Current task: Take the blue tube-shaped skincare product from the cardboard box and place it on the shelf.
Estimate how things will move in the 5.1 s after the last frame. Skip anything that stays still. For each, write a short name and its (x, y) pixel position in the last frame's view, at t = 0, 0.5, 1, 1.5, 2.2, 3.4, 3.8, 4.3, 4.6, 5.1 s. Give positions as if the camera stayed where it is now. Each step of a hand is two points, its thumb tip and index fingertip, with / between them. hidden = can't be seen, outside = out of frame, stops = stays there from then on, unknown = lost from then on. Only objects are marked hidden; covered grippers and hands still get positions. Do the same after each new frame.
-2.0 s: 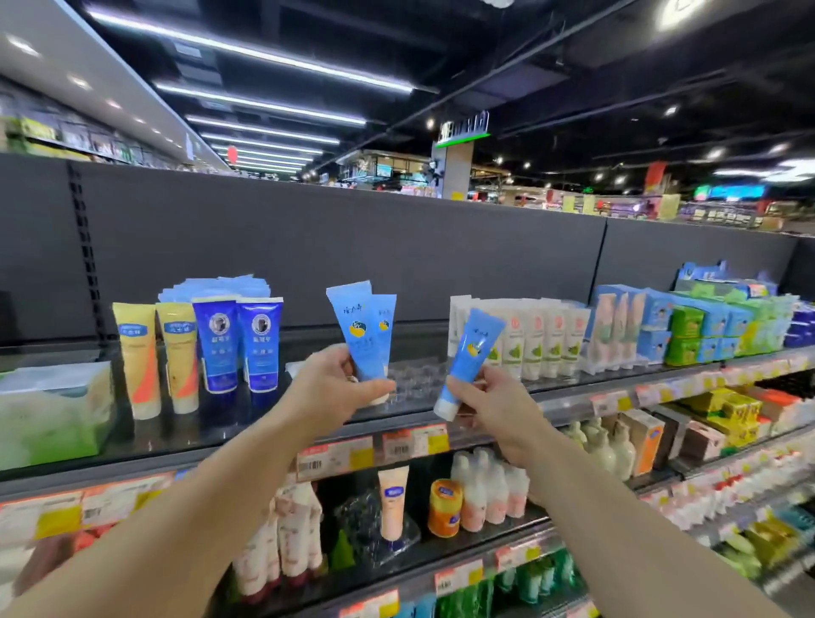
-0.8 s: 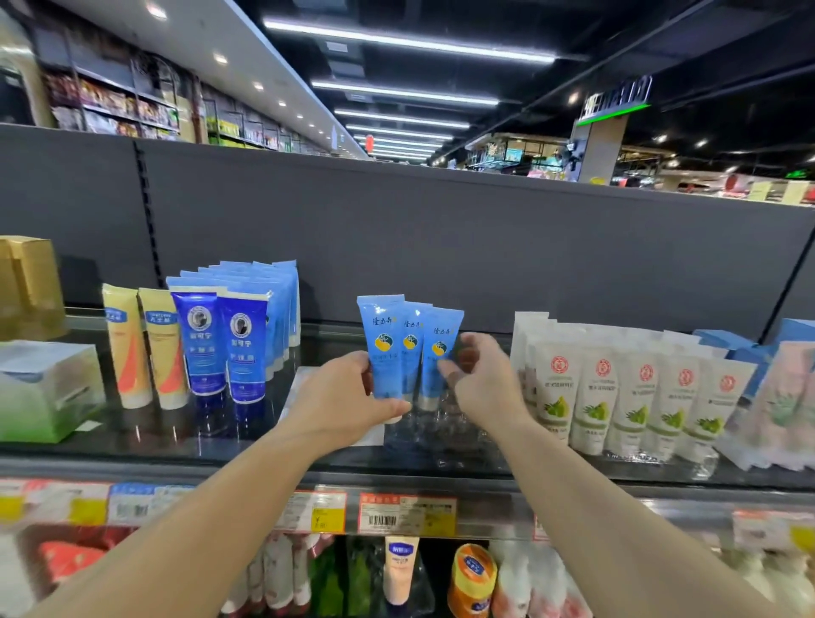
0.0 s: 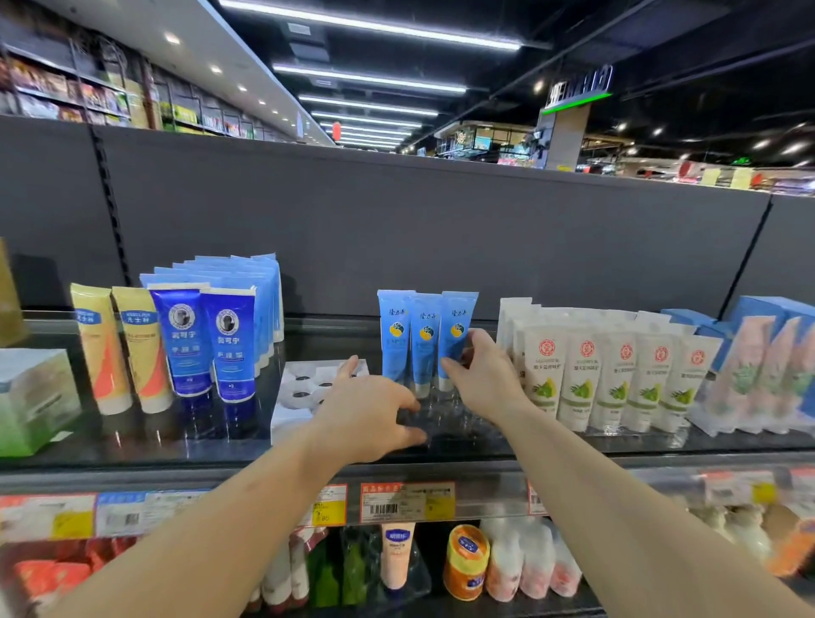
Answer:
blue skincare tube: (395, 335) (395, 335) (395, 335) (391, 364) (381, 315) (399, 337) (397, 337) (396, 336) stops
blue skincare tube: (424, 342) (424, 342) (424, 342) (424, 342) (424, 342) hidden hidden (438, 354) (436, 350) (432, 357)
blue skincare tube: (455, 335) (451, 341) (451, 342) (451, 341) (448, 341) (423, 340) (416, 341) stops
left hand: (430, 421)/(420, 407) (419, 359)/(406, 374) (379, 356)/(376, 364) (390, 339)/(364, 359) (377, 330)/(375, 334) (397, 380)/(393, 367) (398, 380)/(391, 368) (391, 373)/(386, 361) stops
right hand: (444, 357)/(450, 335) (442, 363)/(448, 346) (444, 366)/(451, 345) (442, 367)/(451, 344) (442, 368)/(449, 347) (419, 356)/(425, 344) (445, 368)/(430, 347) (441, 378)/(431, 354) (438, 372)/(422, 342) (430, 358)/(421, 356)

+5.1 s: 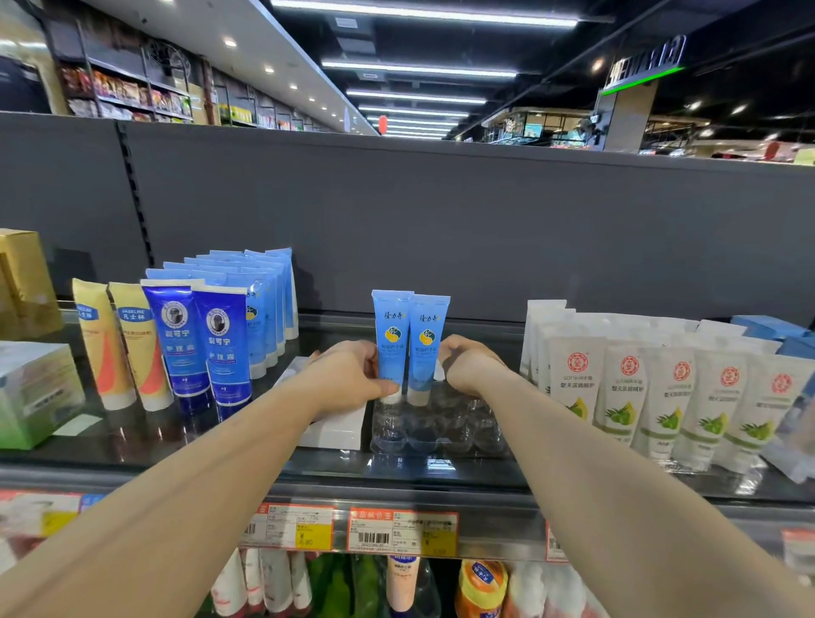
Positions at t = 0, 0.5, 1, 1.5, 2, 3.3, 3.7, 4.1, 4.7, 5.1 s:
blue skincare tube: (441, 367) (443, 345) (479, 284) (491, 305) (458, 337) (457, 346) (449, 352) stops
left hand: (397, 386)/(393, 368) (395, 387)/(392, 368) (398, 387)/(393, 369) (396, 389)/(396, 368) (397, 387)/(398, 368) (391, 384)/(386, 351) (388, 386)/(373, 341) (310, 466)/(317, 414) outside outside
right hand: (447, 364)/(437, 362) (439, 364)/(441, 348) (468, 316)/(460, 318) (452, 350)/(460, 340) (439, 381)/(450, 352) (438, 377)/(464, 347) (437, 390)/(490, 347) (356, 453)/(384, 431) outside outside

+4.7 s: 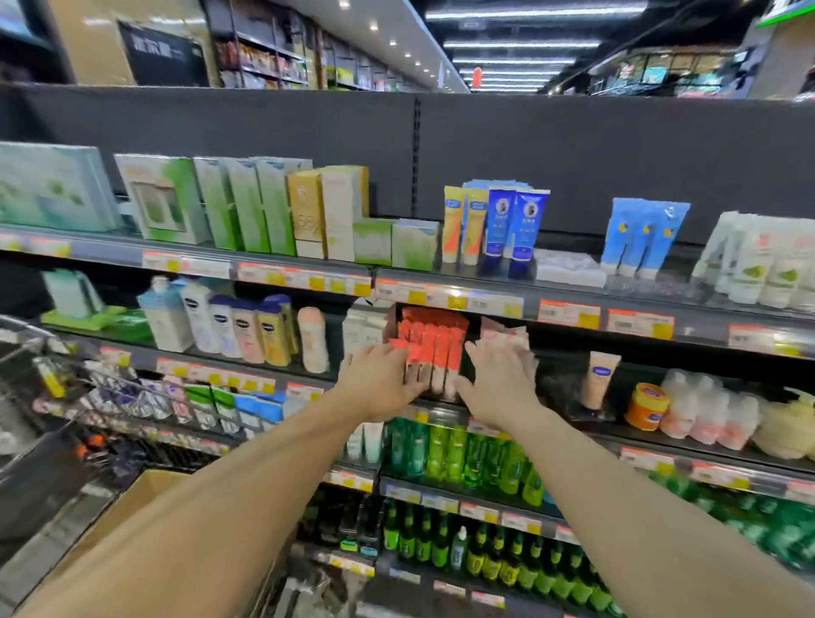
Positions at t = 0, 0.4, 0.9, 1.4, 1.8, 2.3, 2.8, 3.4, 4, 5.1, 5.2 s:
blue skincare tube: hidden (236, 540) (236, 540) (236, 540) (236, 540) (238, 501) (243, 503) (280, 396) (609, 348) (706, 230) (703, 233)
blue skincare tube: hidden hidden (222, 581) (222, 581) (222, 581) (222, 581) (231, 569) (243, 399) (547, 327) (643, 237) (641, 240)
left hand: (423, 381)/(408, 352) (231, 406)/(226, 380) (147, 476)/(151, 450) (203, 546)/(208, 529) (213, 556)/(222, 537) (207, 527)/(202, 509) (223, 586)/(213, 592) (237, 424)/(237, 420) (550, 356)/(553, 342) (652, 257)/(648, 241) (651, 260)/(646, 245)
right hand: (454, 369)/(467, 342) (253, 397)/(271, 377) (200, 463)/(224, 443) (222, 549)/(239, 532) (229, 550)/(245, 530) (228, 517)/(239, 514) (222, 524)/(236, 520) (251, 417)/(266, 414) (574, 379)/(584, 370) (685, 254)/(698, 233) (687, 251)/(703, 235)

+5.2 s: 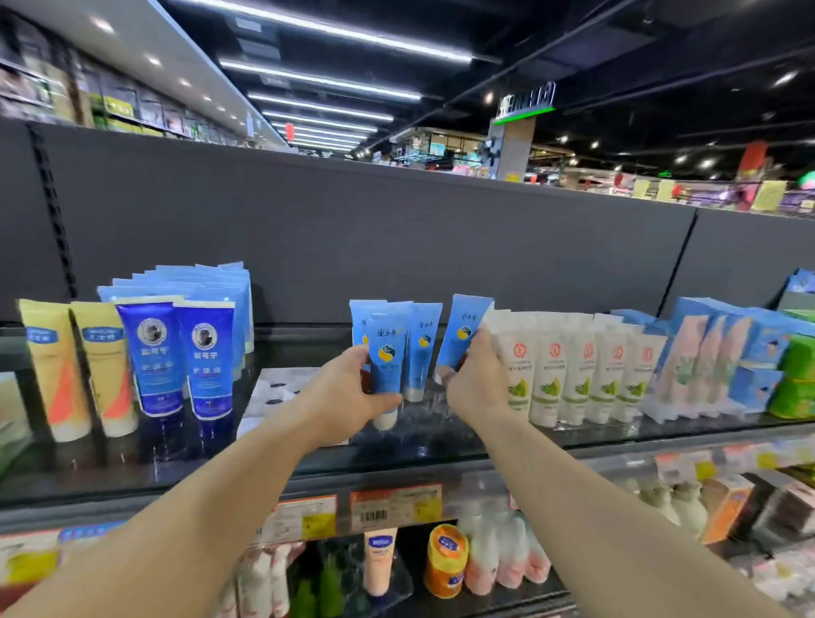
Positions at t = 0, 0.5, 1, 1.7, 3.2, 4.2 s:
blue skincare tube: (386, 362) (383, 364) (382, 364) (385, 350) (359, 366) (359, 366)
left hand: (400, 394)/(393, 368) (398, 394)/(389, 362) (398, 393)/(389, 363) (357, 369)/(352, 362) (320, 422)/(311, 400) unknown
right hand: (447, 364)/(461, 339) (439, 374)/(455, 323) (439, 381)/(464, 344) (365, 390)/(376, 368) (357, 425)/(372, 415) unknown

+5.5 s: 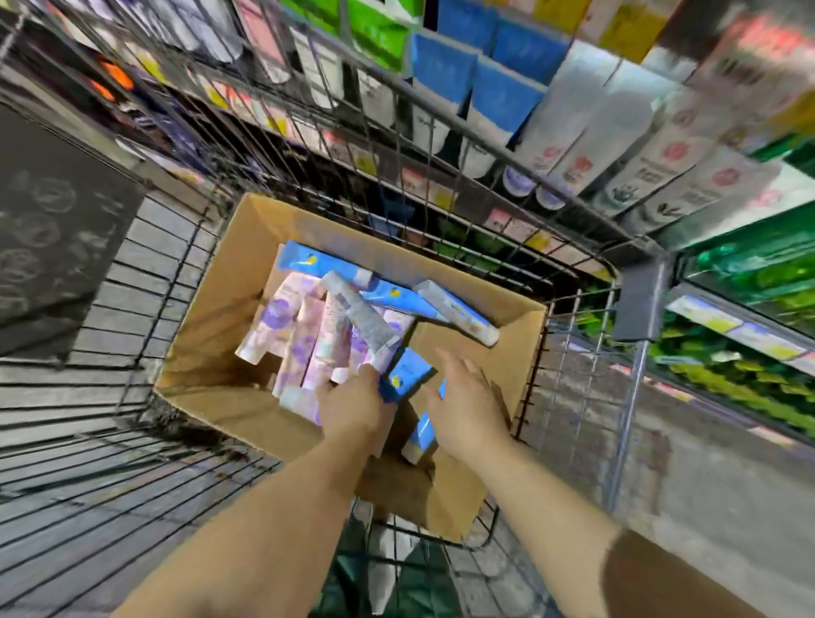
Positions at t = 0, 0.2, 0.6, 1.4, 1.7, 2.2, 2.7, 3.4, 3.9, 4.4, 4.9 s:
blue skincare tube: (402, 377) (395, 358) (462, 311) (521, 248) outside hidden hidden hidden hidden hidden hidden
blue skincare tube: (424, 431) (424, 431) (424, 431) (421, 283) hidden hidden hidden hidden hidden hidden hidden
left hand: (391, 397)/(374, 385) (398, 383)/(377, 370) (419, 351)/(416, 354) (426, 351)/(408, 337) unknown
right hand: (426, 380)/(436, 340) (422, 382)/(435, 344) (437, 346)/(456, 330) (478, 303)/(501, 265) outside unknown

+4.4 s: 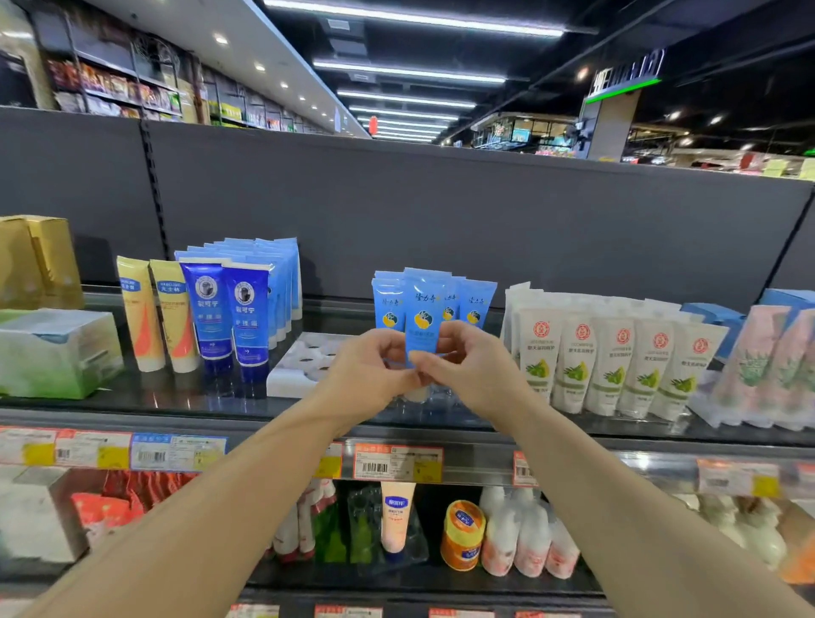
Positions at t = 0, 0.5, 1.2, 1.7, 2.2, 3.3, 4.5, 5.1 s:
blue skincare tube: (423, 329) (451, 328) (447, 335) (447, 335) (447, 335) hidden hidden hidden
left hand: (437, 367)/(433, 346) (408, 405)/(416, 392) (405, 388)/(415, 377) (298, 429)/(311, 411) outside outside outside outside
right hand: (411, 351)/(416, 338) (444, 345)/(449, 325) (448, 352)/(467, 323) (350, 432)/(378, 393) outside outside outside outside

